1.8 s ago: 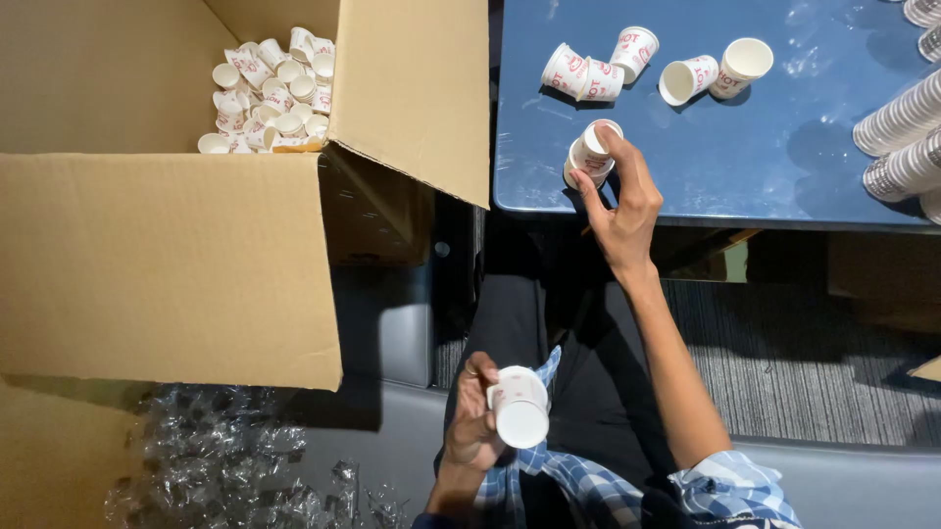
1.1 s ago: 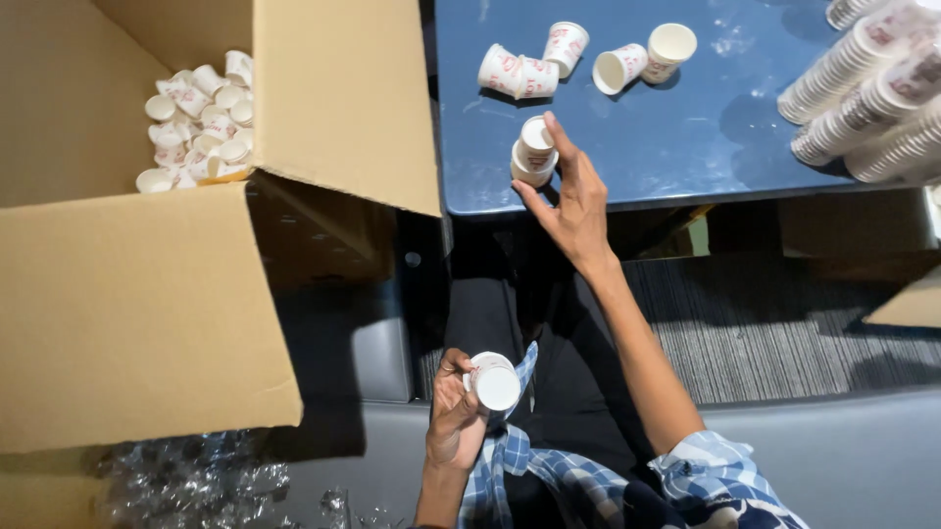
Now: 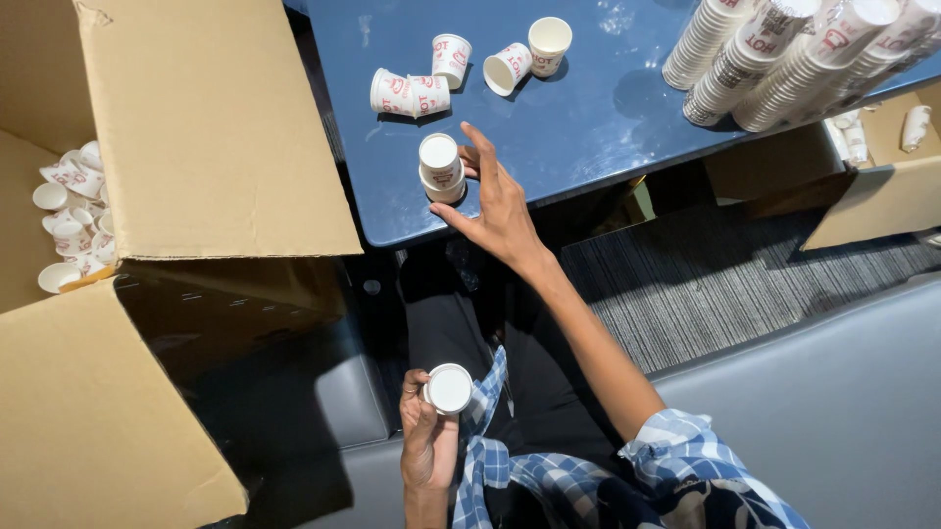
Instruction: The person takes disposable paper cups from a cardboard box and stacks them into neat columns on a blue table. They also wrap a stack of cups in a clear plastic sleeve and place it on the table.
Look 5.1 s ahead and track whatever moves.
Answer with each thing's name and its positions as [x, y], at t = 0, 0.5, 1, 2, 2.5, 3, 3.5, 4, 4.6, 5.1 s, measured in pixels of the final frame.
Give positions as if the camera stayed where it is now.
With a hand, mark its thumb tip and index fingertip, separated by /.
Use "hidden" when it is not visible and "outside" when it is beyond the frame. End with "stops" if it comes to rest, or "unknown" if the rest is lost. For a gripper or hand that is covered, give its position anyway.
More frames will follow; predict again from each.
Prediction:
stack of white paper cups: [441, 168] [441, 168] [441, 168] [441, 168] [441, 168] [441, 168] [452, 182] [469, 161] [475, 141] [492, 146]
white paper cup with red print: [447, 389] [444, 352] [441, 333] [472, 280] [453, 291] [465, 349] [456, 323] [461, 357] [458, 313] [477, 228]
white paper cup with red print: hidden hidden hidden [494, 271] [524, 255] [467, 151] [455, 161] hidden hidden hidden
left hand: [429, 402]/[424, 376] [428, 369]/[422, 342] [423, 348]/[417, 323] [489, 302]/[458, 282] [447, 321]/[430, 303] [432, 336]/[434, 321] [432, 337]/[422, 308] [441, 332]/[443, 315] [442, 263]/[446, 246] [463, 176]/[474, 172]
right hand: [429, 207]/[468, 121] [455, 218]/[502, 140] [465, 212]/[509, 147] [488, 279]/[499, 234] [516, 266]/[532, 223] [444, 171]/[470, 129] [442, 191]/[449, 144] [445, 189]/[478, 119] [450, 175]/[496, 98] [465, 181]/[511, 106]

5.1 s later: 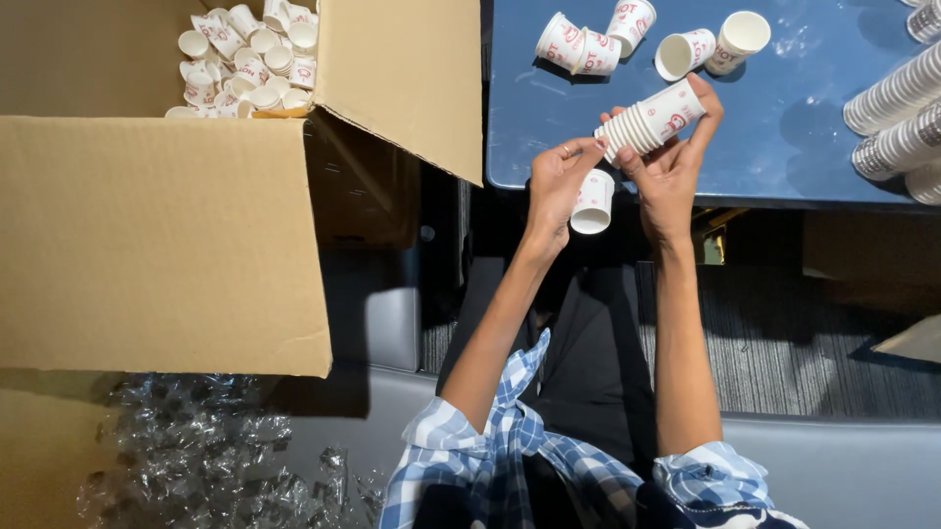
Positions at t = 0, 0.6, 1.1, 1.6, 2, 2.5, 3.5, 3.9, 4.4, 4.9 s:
stack of white paper cups: [650, 122] [646, 120] [633, 121] [632, 115] [627, 120] [623, 124] [609, 127] [574, 149] [574, 149] [515, 96]
white paper cup with red print: [591, 201] [596, 202] [591, 204] [590, 200] [591, 201] [591, 202] [569, 221] [562, 221] [534, 202] [580, 179]
white paper cup with red print: hidden hidden hidden hidden hidden hidden hidden [580, 226] [624, 111] [595, 106]
left hand: [600, 144]/[610, 145] [602, 149]/[613, 148] [593, 155]/[602, 150] [587, 153]/[594, 144] [592, 154]/[598, 147] [593, 155]/[597, 144] [533, 180]/[548, 166] [535, 219]/[514, 201] [498, 216]/[478, 204] [553, 149]/[484, 63]
right hand: [615, 147]/[690, 87] [609, 147]/[688, 83] [620, 170]/[674, 102] [634, 164]/[695, 98] [628, 172]/[686, 100] [614, 166]/[660, 99] [588, 159]/[647, 97] [558, 262]/[599, 202] [613, 127]/[636, 102] [589, 135]/[603, 86]

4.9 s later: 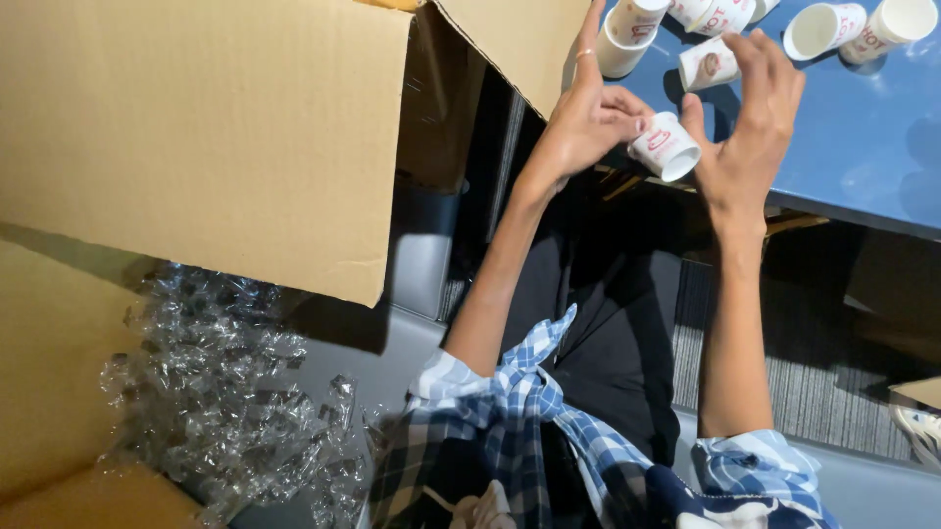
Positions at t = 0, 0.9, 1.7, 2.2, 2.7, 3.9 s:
stack of white paper cups: [629, 32] [691, 58] [698, 63] stops
white paper cup with red print: [665, 147] [674, 179] [672, 85] [809, 15] [727, 54] hidden
white paper cup with red print: [710, 63] outside hidden hidden hidden hidden
white paper cup with red print: [891, 28] [891, 28] [891, 28] [891, 28] [891, 28] [705, 186]
left hand: [642, 108]/outside [662, 152]/[655, 60] [634, 99]/[625, 69] [652, 118]/[644, 95] [633, 129]/[634, 107] [694, 216]/[702, 176]
right hand: [691, 98]/[729, 41] [721, 12]/outside [771, 122]/[767, 58] [766, 40]/outside [717, 77]/[774, 19] [680, 213]/[728, 172]

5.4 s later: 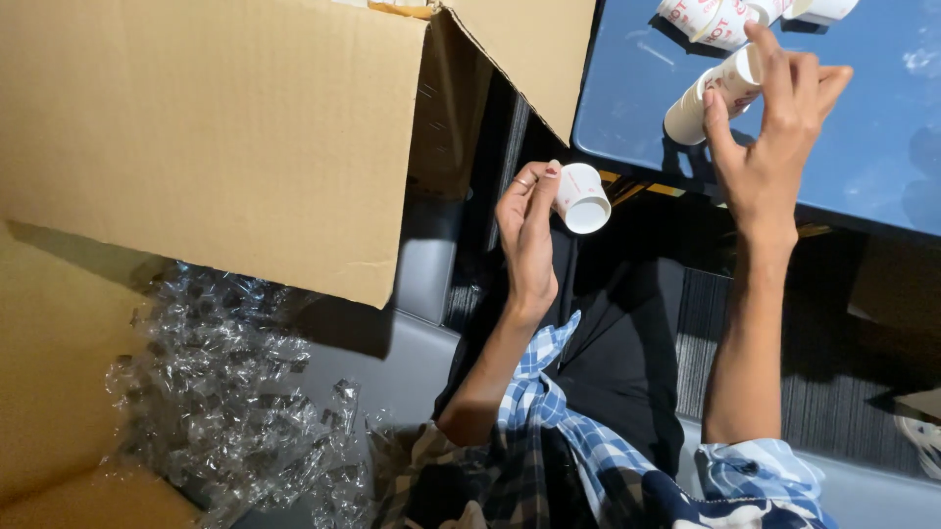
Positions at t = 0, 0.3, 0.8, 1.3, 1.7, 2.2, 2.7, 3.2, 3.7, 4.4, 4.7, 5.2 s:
stack of white paper cups: [710, 100] [710, 100] [710, 100] [710, 100] [721, 108] [768, 208] [725, 236] [710, 244] [712, 246] [700, 238] [699, 241] [691, 262]
white paper cup with red print: [582, 198] [608, 180] [676, 188] [748, 67] hidden hidden hidden hidden hidden hidden hidden hidden
left hand: [551, 169]/[566, 186] [565, 173]/[581, 169] [639, 213]/[635, 190] [620, 196]/[629, 187] [620, 194]/[627, 184] [668, 251]/[667, 233] [645, 271]/[641, 250] [642, 280]/[635, 260] [649, 284]/[636, 266] [639, 276]/[623, 253] [643, 281]/[619, 254] [638, 295]/[620, 269]
right hand: [706, 104]/[744, 41] [706, 114]/[753, 41] [643, 195]/[704, 159] [721, 76]/[767, 27] [664, 139]/[771, 85] [703, 237]/[857, 195] [672, 270]/[832, 235] [660, 284]/[823, 240] [661, 275]/[823, 248] [665, 267]/[826, 231] [657, 267]/[819, 229] [639, 278]/[788, 250]

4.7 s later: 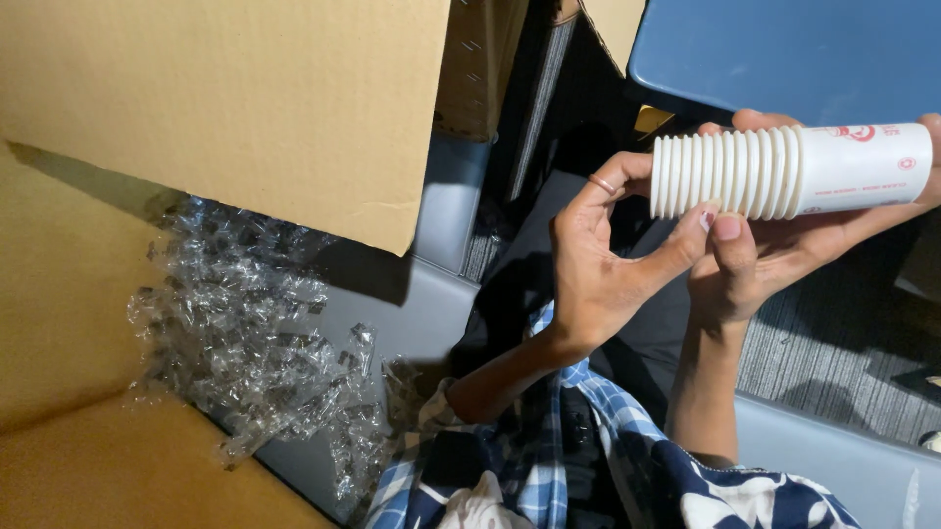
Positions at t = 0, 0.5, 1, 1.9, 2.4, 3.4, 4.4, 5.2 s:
stack of white paper cups: [790, 170] [769, 201] [797, 213] [792, 211] [847, 169] [899, 12] [891, 3] [891, 3]
white paper cup with red print: hidden hidden hidden hidden hidden hidden [751, 127] outside
left hand: [705, 224]/[679, 194] [694, 242]/[676, 213] [732, 252]/[705, 221] [743, 252]/[704, 214] [783, 193]/[739, 152] unknown
right hand: [717, 213]/[920, 172] [691, 227]/[875, 198] [714, 241]/[868, 210] [713, 228]/[872, 213] [772, 175]/outside [842, 71]/outside [927, 28]/outside [917, 68]/outside

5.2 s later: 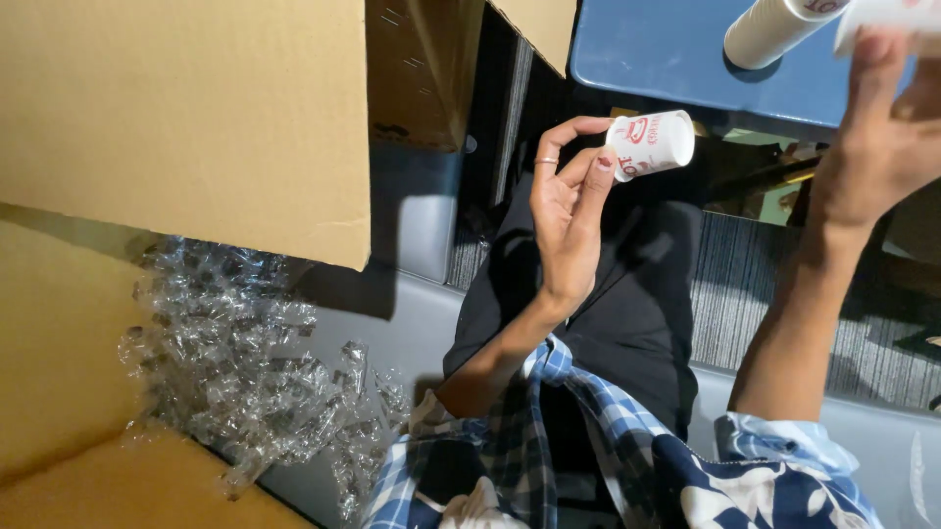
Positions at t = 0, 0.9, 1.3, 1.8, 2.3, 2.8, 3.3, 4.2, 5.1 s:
dented white paper cup with red print: [650, 144] [681, 160] hidden hidden hidden hidden hidden hidden hidden
white paper cup with red print: hidden hidden hidden hidden hidden [719, 222] [735, 258] outside outside
white paper cup with red print: hidden hidden hidden hidden hidden [689, 201] [830, 0] hidden hidden
left hand: [607, 157]/[603, 133] [635, 172]/[632, 157] [658, 184]/[663, 175] [643, 182]/[653, 183] [636, 182]/[647, 186] [714, 246]/[686, 156] [869, 28]/outside [792, 65]/outside [794, 64]/outside
right hand: [831, 72]/[868, 23] [664, 173]/[720, 124] outside unknown

